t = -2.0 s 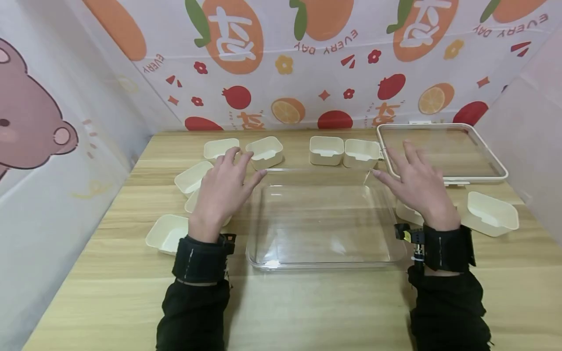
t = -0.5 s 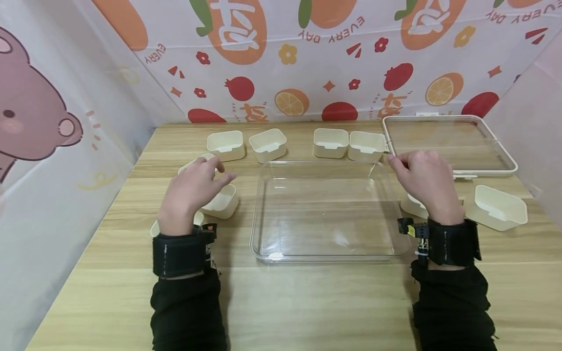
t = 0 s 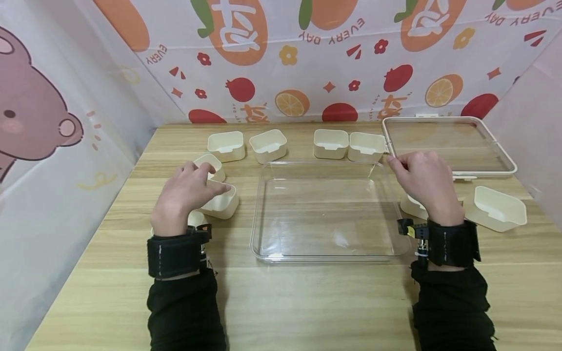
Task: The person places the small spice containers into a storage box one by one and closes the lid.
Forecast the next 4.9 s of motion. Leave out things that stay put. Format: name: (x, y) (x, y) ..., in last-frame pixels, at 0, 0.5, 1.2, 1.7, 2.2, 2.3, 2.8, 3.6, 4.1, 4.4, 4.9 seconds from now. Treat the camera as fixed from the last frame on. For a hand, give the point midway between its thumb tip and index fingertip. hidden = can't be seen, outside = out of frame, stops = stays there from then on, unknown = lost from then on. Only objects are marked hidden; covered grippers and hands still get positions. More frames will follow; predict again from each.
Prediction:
small cream spice container: (217, 201) (217, 201) (216, 201) (216, 198) (222, 181) (223, 174) (230, 158) (255, 164) (277, 166) (283, 166) (290, 165)
left hand: (206, 180) (204, 190) (206, 192) (209, 188) (214, 174) (214, 169) (218, 150) (243, 154) (266, 156) (274, 157) (280, 157)

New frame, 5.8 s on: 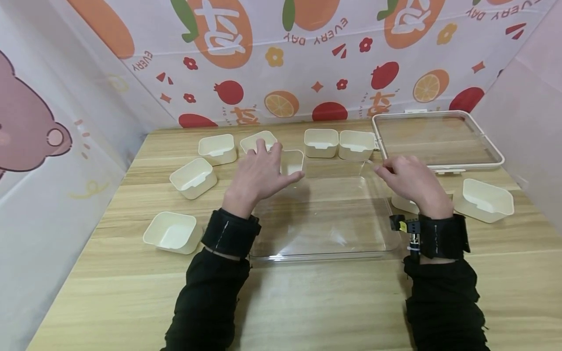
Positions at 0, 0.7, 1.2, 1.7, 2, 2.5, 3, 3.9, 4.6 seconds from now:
small cream spice container: (284, 167) (284, 176) (278, 182) stops
left hand: (276, 162) (276, 170) (273, 169) (269, 175) (271, 171) (270, 176) (272, 173) (256, 175) (226, 181)

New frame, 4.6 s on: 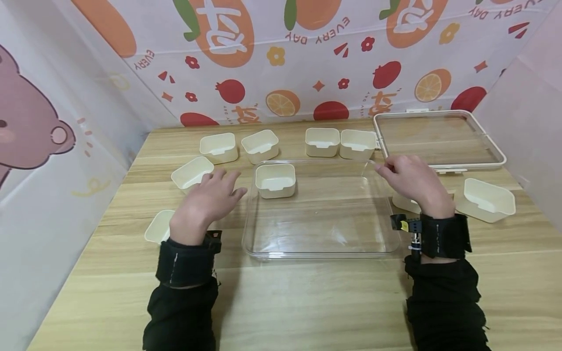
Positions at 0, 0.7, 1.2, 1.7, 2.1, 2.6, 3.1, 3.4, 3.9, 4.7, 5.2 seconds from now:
small cream spice container: (162, 228) (162, 228) (162, 228) (162, 228) (180, 230) (183, 218) stops
left hand: (227, 180) (211, 191) (201, 204) (180, 217) (177, 218) (180, 204) (181, 205) (177, 212) (175, 213) (176, 214) (180, 207)
right hand: (366, 174) (367, 173) (368, 172) (367, 172) (367, 172) (366, 172) (366, 172) (364, 171) (364, 175) (372, 193) (371, 193)

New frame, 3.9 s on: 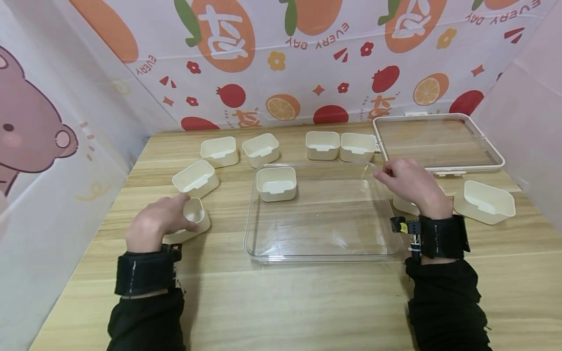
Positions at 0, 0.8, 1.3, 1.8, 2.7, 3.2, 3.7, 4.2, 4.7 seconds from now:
small cream spice container: (185, 220) (186, 221) (189, 219) (190, 193) (231, 175) (251, 168) (269, 163) (285, 162) (300, 162)
left hand: (177, 217) (177, 218) (182, 211) (184, 191) (221, 174) (237, 170) (256, 167) (271, 165) (286, 164)
right hand: (365, 178) (372, 196) stops

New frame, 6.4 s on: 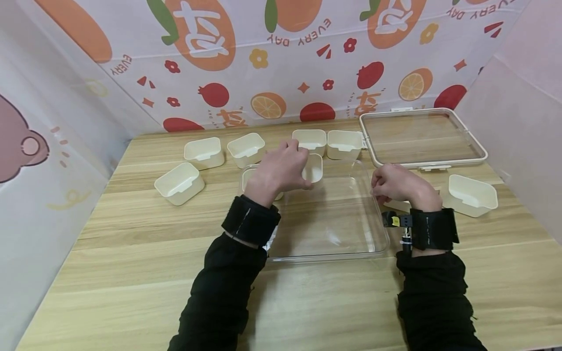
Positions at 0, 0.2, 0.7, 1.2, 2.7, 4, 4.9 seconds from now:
small cream spice container: (303, 171) (303, 173) (302, 178) (303, 180) stops
left hand: (291, 176) (293, 175) (292, 179) (291, 184) (289, 182) (291, 167) (233, 159)

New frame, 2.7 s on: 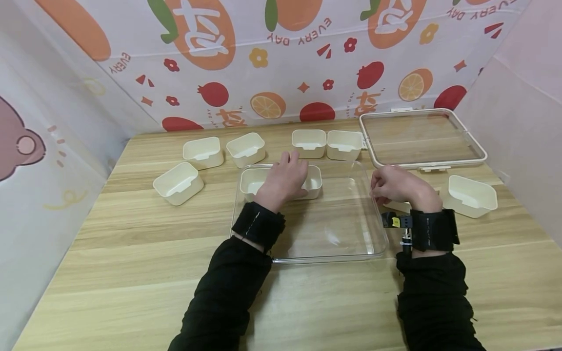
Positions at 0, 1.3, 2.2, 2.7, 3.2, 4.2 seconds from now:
left hand: (288, 182) (291, 166) (232, 159) (213, 160) (209, 161) (174, 169)

